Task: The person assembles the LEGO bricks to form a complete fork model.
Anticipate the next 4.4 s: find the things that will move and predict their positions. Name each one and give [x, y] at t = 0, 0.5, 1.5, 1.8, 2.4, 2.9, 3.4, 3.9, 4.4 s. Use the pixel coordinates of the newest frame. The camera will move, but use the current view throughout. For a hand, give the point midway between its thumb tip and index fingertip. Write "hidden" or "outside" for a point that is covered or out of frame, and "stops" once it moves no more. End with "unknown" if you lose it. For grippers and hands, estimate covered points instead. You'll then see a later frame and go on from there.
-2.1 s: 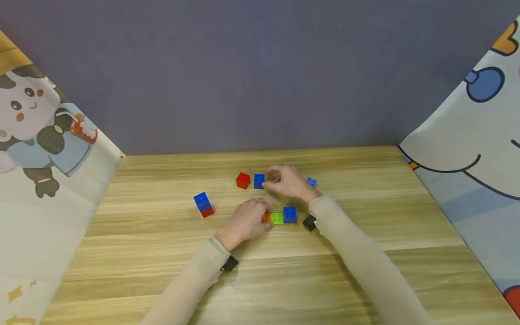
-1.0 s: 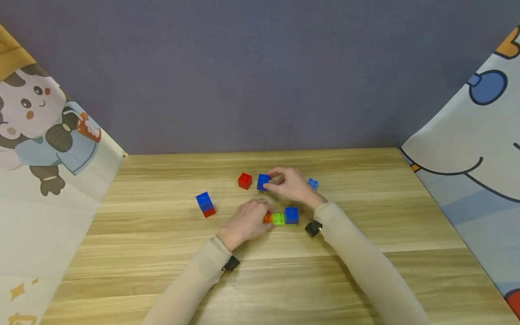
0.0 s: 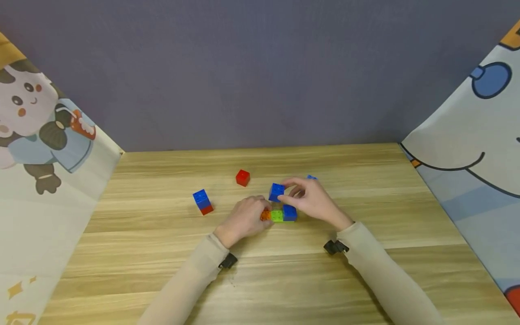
dark blue square brick: [277, 192] [279, 197] [276, 205] [274, 209] stops
right hand: [282, 193] [285, 198] [279, 206] [277, 210] [276, 212] stops

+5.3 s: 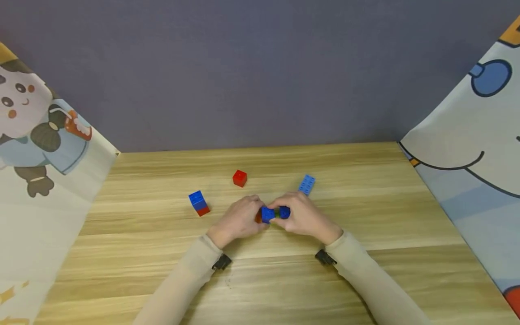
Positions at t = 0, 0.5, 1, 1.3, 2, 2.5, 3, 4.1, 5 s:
red square brick: [240, 178] [240, 178] [240, 178] [240, 178] [240, 177] [241, 176] [241, 178] [246, 194] [247, 211]
left hand: [268, 220] [264, 220] [256, 200] [253, 188] [245, 176] [245, 174] [243, 175] [250, 192] [251, 211]

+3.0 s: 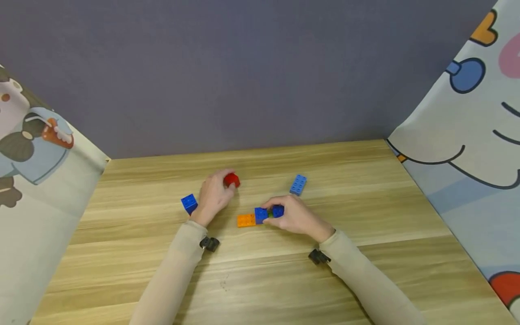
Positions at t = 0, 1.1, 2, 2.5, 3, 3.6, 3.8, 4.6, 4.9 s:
red square brick: [232, 181] [239, 197] [240, 213] stops
left hand: [235, 178] [242, 195] [245, 214] [247, 217] [247, 217] stops

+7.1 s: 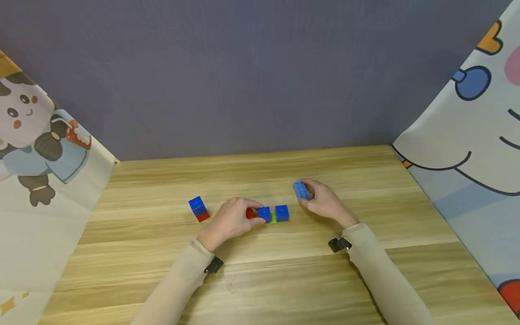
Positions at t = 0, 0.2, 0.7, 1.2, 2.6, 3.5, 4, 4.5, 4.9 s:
light blue flat brick: [301, 190] [300, 190] [301, 189] [298, 184] [273, 225] [273, 232] [273, 234] stops
right hand: [304, 189] [304, 190] [306, 192] [305, 187] [279, 230] [277, 237] [278, 236] [293, 217] [291, 209]

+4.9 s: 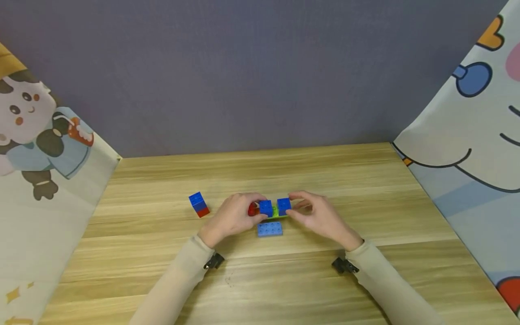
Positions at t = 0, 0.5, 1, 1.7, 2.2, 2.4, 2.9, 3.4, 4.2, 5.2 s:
dark blue square brick: [266, 208] [268, 214] [269, 218] [270, 221] stops
dark blue square brick: [284, 206] [288, 213] [288, 217] [289, 220] stops
lime green flat brick: [275, 213] [279, 220] [279, 224] [280, 227] [281, 220] stops
orange flat brick: [258, 209] [259, 216] [261, 221] [262, 226] stops
red square brick: [253, 209] [255, 216] [254, 220] [256, 225] [256, 226] [257, 226] [257, 227] [256, 226] [257, 227] [255, 223]
left hand: [270, 211] [273, 217] [272, 223] [268, 228] [269, 229] [270, 230] [270, 232] [270, 231] [270, 230] [268, 225]
right hand: [289, 206] [293, 214] [293, 219] [293, 221] [276, 221] [272, 223] stops

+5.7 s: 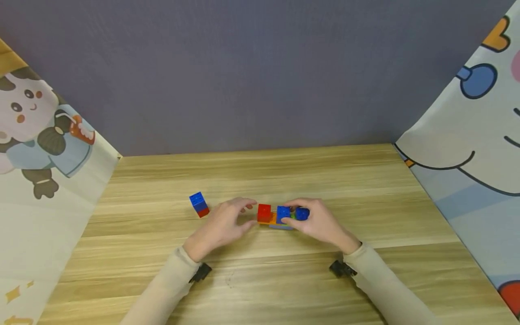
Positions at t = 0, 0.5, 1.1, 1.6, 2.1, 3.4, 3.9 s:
dark blue square brick: [284, 214] [299, 201] [312, 195] stops
dark blue square brick: [302, 214] [317, 202] [329, 197] stops
lime green flat brick: [293, 216] [308, 204] [320, 201] [321, 201] [321, 204] stops
orange flat brick: [272, 220] [286, 206] [299, 198] stops
red square brick: [264, 213] [281, 197] [294, 188] stops
light blue flat brick: [281, 227] [294, 213] [306, 206] stops
blue and red brick stack: [199, 204] [199, 204] [199, 204] [199, 204] [201, 205] [220, 205] [238, 208]
left hand: [258, 216] [246, 209] [224, 199] [206, 195] [197, 200] [219, 203] [238, 205]
right hand: [284, 217] [301, 203] [314, 195] stops

